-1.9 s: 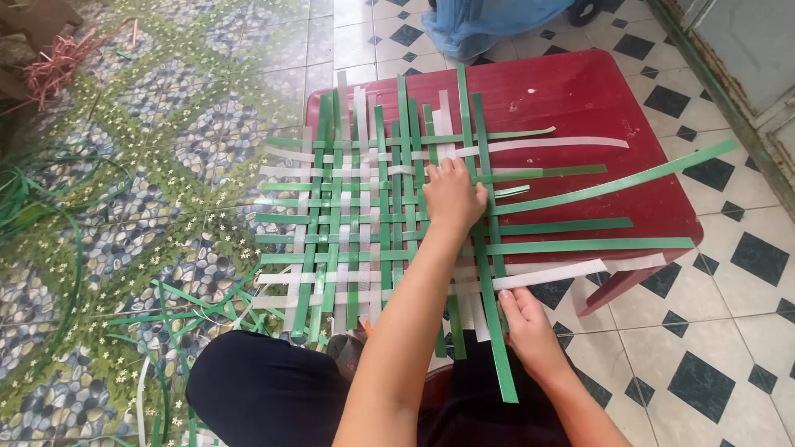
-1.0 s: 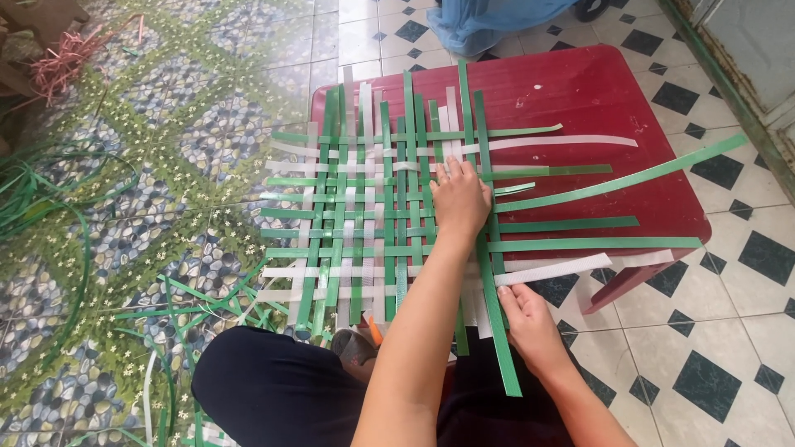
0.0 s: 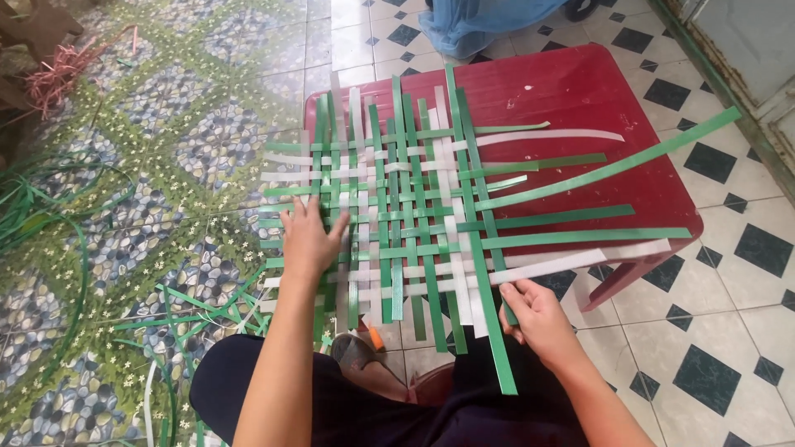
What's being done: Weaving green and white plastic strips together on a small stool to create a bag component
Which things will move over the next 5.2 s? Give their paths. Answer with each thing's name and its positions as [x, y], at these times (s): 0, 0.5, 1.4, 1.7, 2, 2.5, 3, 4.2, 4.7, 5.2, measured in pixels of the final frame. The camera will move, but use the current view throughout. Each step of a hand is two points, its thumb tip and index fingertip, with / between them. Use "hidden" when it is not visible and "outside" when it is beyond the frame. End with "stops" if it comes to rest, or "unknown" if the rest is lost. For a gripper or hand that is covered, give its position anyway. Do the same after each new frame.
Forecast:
woven green and white plastic strip mat: [402, 216] [413, 219] [425, 212] [425, 212] [424, 211] [424, 212] [426, 210] [426, 210] [423, 213] [424, 216]
left hand: [349, 211]/[315, 196] [383, 225]/[351, 202] [404, 232]/[372, 199] [410, 235]/[376, 202] [424, 242]/[414, 203] [443, 247]/[433, 208] [450, 243]/[436, 211] [442, 222]/[423, 193] [428, 205]/[404, 189] [445, 210]/[414, 188]
right hand: [502, 285]/[500, 307] [518, 287]/[523, 314] [500, 177]/[502, 173] [516, 183]/[523, 178] [515, 188]/[520, 181] [462, 201]/[464, 206] [453, 201]/[463, 220] [449, 204]/[462, 225] [453, 207]/[460, 223] [459, 205]/[461, 225]

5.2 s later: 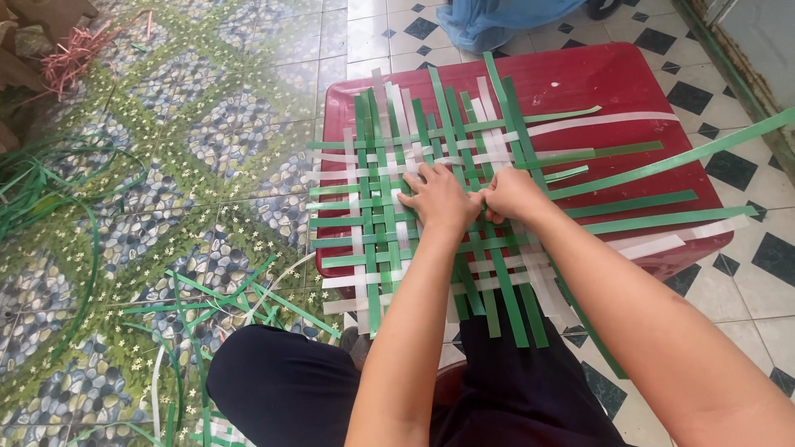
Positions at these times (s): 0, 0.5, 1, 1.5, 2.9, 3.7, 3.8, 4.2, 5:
left hand: [470, 198]/[438, 175] [464, 200]/[439, 177] [482, 217]/[435, 172] [480, 216]/[439, 174] [462, 217]/[442, 176] [460, 216]/[441, 176] [461, 216]/[442, 176] [460, 215]/[442, 176] [464, 204]/[441, 179]
right hand: [483, 193]/[485, 214] [482, 195]/[485, 211] [483, 209]/[486, 210] [486, 198]/[487, 207] [486, 185]/[482, 195] [474, 165]/[474, 169] [473, 165]/[472, 170] [470, 167]/[465, 171] [505, 193]/[506, 194]

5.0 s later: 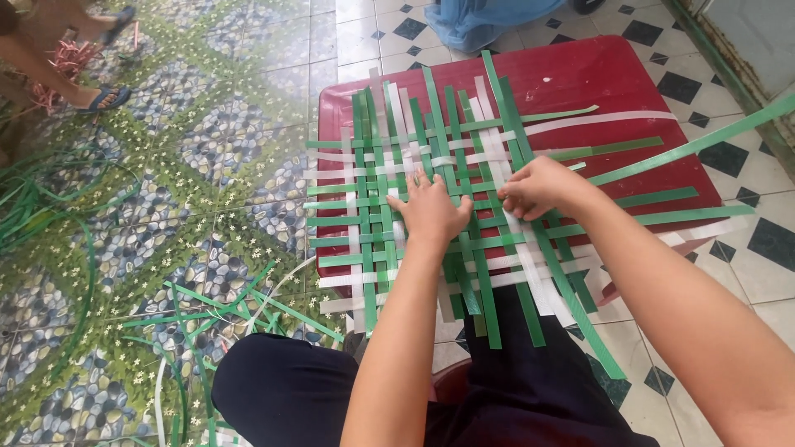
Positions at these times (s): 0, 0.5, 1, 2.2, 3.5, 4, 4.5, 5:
left hand: [464, 202]/[439, 179] [465, 202]/[436, 178] [484, 201]/[437, 180] [469, 196]/[463, 191] [504, 189]/[466, 186] [485, 186]/[465, 185] [481, 181]/[463, 182] [482, 188]/[457, 184]
right hand: [504, 189]/[505, 191] [513, 183]/[500, 197] [504, 179]/[494, 194] [485, 162]/[487, 178] [512, 154]/[506, 166] [502, 158]/[501, 173] [488, 171]/[496, 180] [498, 163]/[494, 174]

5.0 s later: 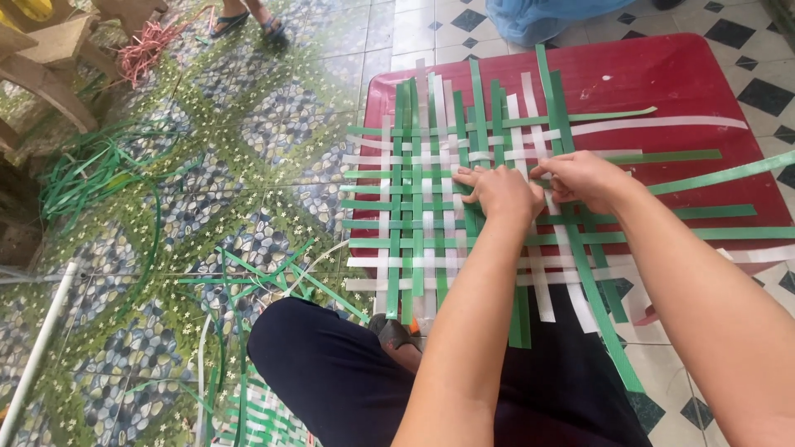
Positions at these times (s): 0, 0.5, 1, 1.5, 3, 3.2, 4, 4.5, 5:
woven green and white plastic strip mat: [476, 200] [479, 197] [479, 197] [481, 197] [475, 201] [477, 203] [492, 201] [490, 203] [481, 203]
left hand: [521, 185]/[495, 179] [516, 183]/[503, 179] [517, 188]/[500, 183] [532, 188]/[489, 173] [559, 194]/[489, 172] stops
right hand: [539, 161]/[534, 172] [538, 163]/[535, 168] [561, 164]/[556, 170] [552, 162]/[546, 176] [567, 171]/[566, 183] [593, 177]/[596, 168] [580, 188]/[585, 198] [581, 175]/[586, 206] [595, 201]/[604, 211]

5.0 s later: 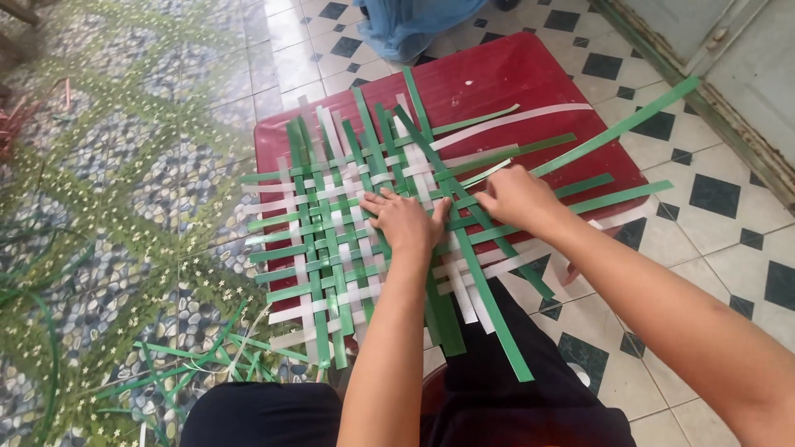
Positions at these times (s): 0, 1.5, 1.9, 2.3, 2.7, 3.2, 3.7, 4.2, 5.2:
left hand: [451, 202]/[384, 194] [451, 202]/[385, 194] [450, 203]/[386, 194] [450, 204]/[386, 194] [445, 209]/[394, 198] [452, 167]/[442, 145] [449, 166]/[442, 144] [449, 165]/[443, 147] [452, 168]/[448, 158]
right hand: [479, 199]/[491, 205] [471, 227]/[481, 226] [466, 138]/[461, 129] [460, 168]/[455, 158] [459, 182]/[453, 157] [465, 176]/[451, 160] [466, 129]/[460, 135] [467, 153]/[472, 149] [472, 156]/[473, 150]

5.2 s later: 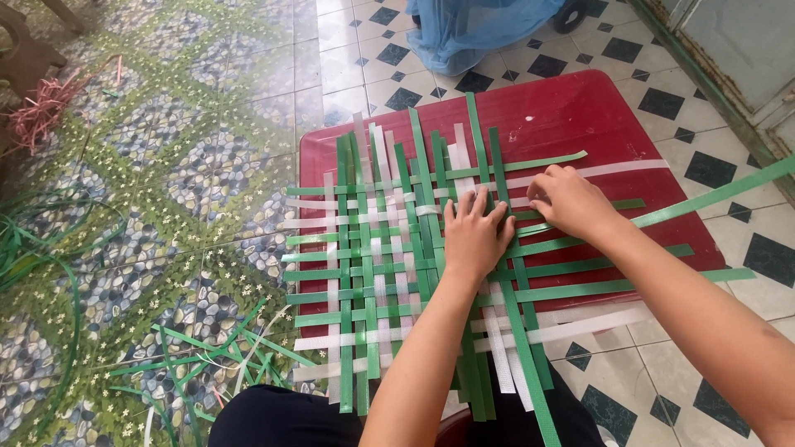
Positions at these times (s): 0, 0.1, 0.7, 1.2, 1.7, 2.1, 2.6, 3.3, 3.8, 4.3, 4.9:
left hand: [511, 219]/[507, 206] [511, 218]/[506, 208] [509, 216]/[505, 206] [512, 218]/[499, 207] [492, 183]/[493, 185] [498, 180]/[498, 178] [504, 165]/[499, 172] [490, 186]/[495, 187] [507, 204]/[494, 181] [507, 202]/[491, 173] [498, 202]/[496, 175]
right hand: [532, 205]/[533, 199] [531, 204]/[534, 199] [503, 152]/[515, 141] [501, 155]/[504, 153] [523, 151]/[527, 151] [524, 153]/[532, 141] [511, 159]/[520, 137] [541, 160]/[536, 142] [562, 146]/[625, 138] [559, 155]/[619, 132] [557, 161]/[596, 130]

